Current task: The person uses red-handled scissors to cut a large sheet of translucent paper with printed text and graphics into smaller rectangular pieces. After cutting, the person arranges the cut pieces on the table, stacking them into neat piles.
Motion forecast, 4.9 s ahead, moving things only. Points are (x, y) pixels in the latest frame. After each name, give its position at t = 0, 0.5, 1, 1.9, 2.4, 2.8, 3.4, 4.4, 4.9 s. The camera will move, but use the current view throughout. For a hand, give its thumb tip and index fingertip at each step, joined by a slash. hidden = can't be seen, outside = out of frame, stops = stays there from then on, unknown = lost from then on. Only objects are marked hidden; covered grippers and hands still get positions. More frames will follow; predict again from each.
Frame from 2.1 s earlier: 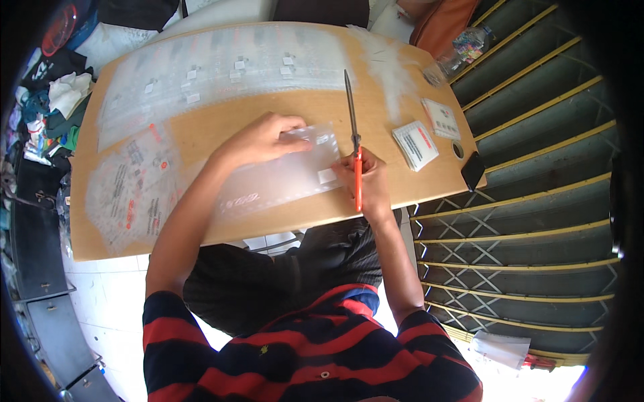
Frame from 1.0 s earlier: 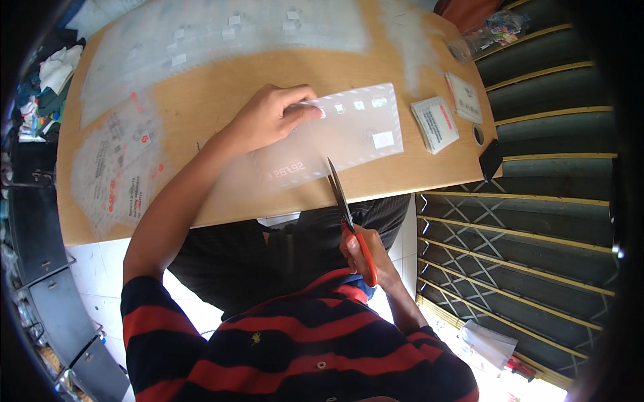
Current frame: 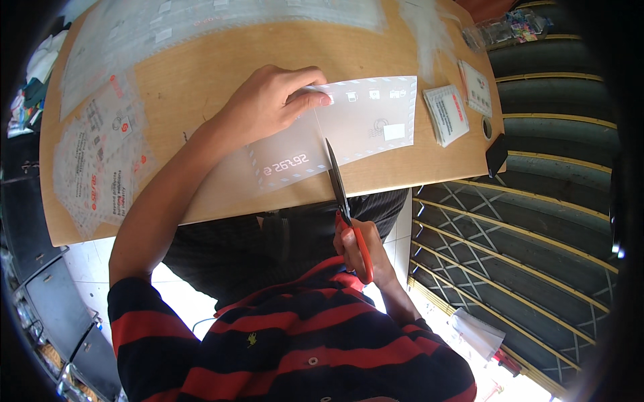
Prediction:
translucent sheet with logo and slogan: (289, 143) (287, 142) (292, 153) (293, 163) (293, 159) (292, 167) (293, 169) (291, 178) (290, 178)
left hand: (324, 103)/(315, 94) (322, 101)/(313, 95) (329, 114)/(322, 107) (332, 118)/(323, 113) (323, 108)/(325, 107) (322, 118)/(332, 114) (315, 122)/(342, 109) (305, 136)/(342, 89) (306, 139)/(340, 86)
right hand: (344, 228)/(345, 245) (345, 226)/(345, 251) (340, 229)/(343, 245) (338, 224)/(342, 241) (333, 223)/(337, 239) (337, 221)/(338, 239) (332, 222)/(336, 240) (338, 215)/(340, 241) (344, 214)/(342, 242)

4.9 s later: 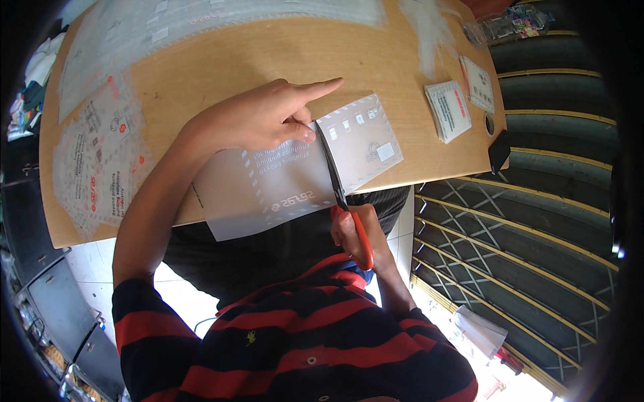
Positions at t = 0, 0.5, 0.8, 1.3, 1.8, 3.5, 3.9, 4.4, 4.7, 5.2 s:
red-handled scissors: (342, 201) (341, 199) (344, 202) (351, 212) (371, 213) (337, 219) (334, 218) (327, 216) (327, 212) (331, 211)
translucent sheet with logo and slogan: (290, 177) (284, 177) (267, 151) (263, 124) (292, 137) (358, 116) (356, 120) (355, 119) (356, 123) (360, 126)
left hand: (305, 137)/(340, 82) (300, 137)/(337, 84) (283, 112)/(311, 88) (285, 82)/(302, 70) (315, 87)/(321, 87) (316, 99)/(301, 100) (313, 100)/(298, 99) (313, 100)/(297, 101) (317, 104)/(296, 107) (316, 107)/(304, 107)
right hand: (345, 212)/(343, 241) (337, 210)/(342, 240) (340, 220)/(336, 238) (358, 238)/(341, 245) (341, 233)/(344, 234) (329, 255)/(334, 238) (319, 244)/(333, 241) (313, 241)/(326, 243) (312, 237)/(328, 238) (318, 235)/(329, 237)

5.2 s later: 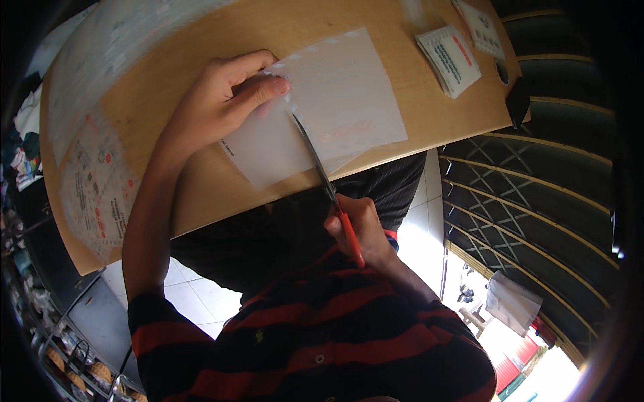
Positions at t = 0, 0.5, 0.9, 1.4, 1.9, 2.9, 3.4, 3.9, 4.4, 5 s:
red-handled scissors: (332, 194) (335, 190) (335, 185) (336, 184) (338, 181) (340, 179) (339, 180) (339, 181) stops
translucent sheet with logo and slogan: (340, 95) (341, 95) (341, 96) (343, 98) (346, 102) (338, 101) (338, 107) (339, 111) (343, 115) (343, 119)
left hand: (283, 87)/(273, 90) (285, 80)/(272, 93) (288, 83)/(272, 95) (290, 83)/(276, 94) (291, 82)/(281, 92) (281, 96)/(272, 102) (287, 101)/(278, 106) (291, 105)/(280, 109) (294, 112)/(282, 115) (294, 117)/(282, 123)
right hand: (318, 224)/(337, 221) (323, 213)/(340, 220) (316, 214)/(336, 214) (324, 206)/(338, 216) (318, 207)/(343, 214) (323, 202)/(347, 213) (324, 203)/(346, 214) (326, 205)/(347, 214) (328, 201)/(345, 221) (318, 202)/(340, 214)

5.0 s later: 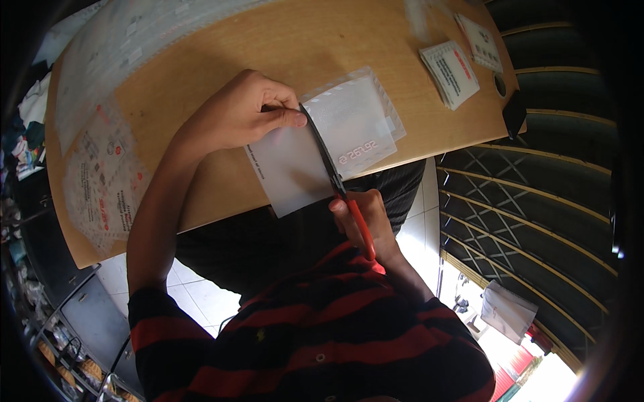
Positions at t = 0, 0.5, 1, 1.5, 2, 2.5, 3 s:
red-handled scissors: (339, 187) (365, 194) (468, 57) (463, 0) (448, 119) (339, 65) (357, 30)
translucent sheet with logo and slogan: (350, 126) (350, 126) (350, 126) (343, 124) (254, 46) (98, 160) hidden
translucent piece with icons and square logo: (395, 121) (395, 121) (395, 121) (360, 121) (285, 52) (112, 172) hidden
mostly blank translucent offcut: (290, 167) (298, 173) (419, 75) hidden hidden hidden hidden
left hand: (304, 121)/(292, 126) (305, 121)/(301, 124) (325, 137)/(332, 99) (332, 172)/(350, 145) (213, 27)/(221, 34) (93, 174)/(87, 171) (102, 175)/(84, 168)
right hand: (324, 204)/(343, 217) (334, 221)/(339, 221) (436, 57)/(426, 67) (444, 4)/(454, 25) (434, 121)/(413, 130) (348, 84)/(366, 73) (372, 44)/(378, 33)

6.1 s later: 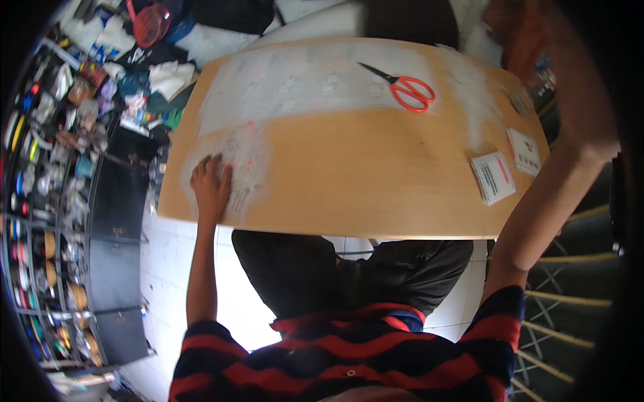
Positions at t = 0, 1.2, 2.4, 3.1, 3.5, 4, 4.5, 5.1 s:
translucent piece with icons and square logo: hidden hidden (390, 188) (402, 177) (407, 174) (408, 176) (408, 174) (404, 182)
left hand: (228, 168)/(218, 156) (228, 188)/(220, 168) (318, 185)/(314, 156) (249, 226)/(243, 208) (257, 217)/(245, 205) (260, 218)/(252, 207) (257, 185)/(253, 172) (349, 201)/(352, 188)

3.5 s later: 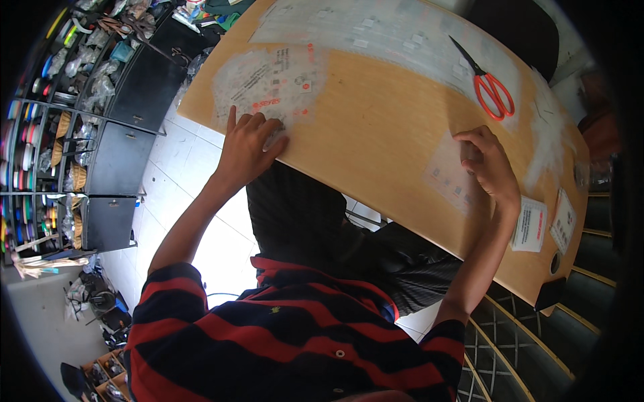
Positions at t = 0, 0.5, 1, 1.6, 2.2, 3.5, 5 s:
translucent sheet with logo and slogan: hidden hidden hidden (377, 141) (380, 141) (352, 161) (255, 88)
translucent piece with bulleted text: hidden hidden hidden (396, 144) (398, 143) (375, 139) (375, 139)
left hand: (282, 145)/(275, 128) (285, 147)/(281, 132) (296, 110)/(296, 96) (387, 170)/(396, 157) (384, 176)/(397, 161) (325, 198)/(333, 186) (299, 122)/(287, 97)
right hand: (465, 166)/(459, 141) (456, 160)/(458, 142) (458, 171)/(458, 141) (446, 184)/(440, 148) (451, 186)/(445, 151) (379, 176)/(392, 172) (414, 166)/(418, 167)

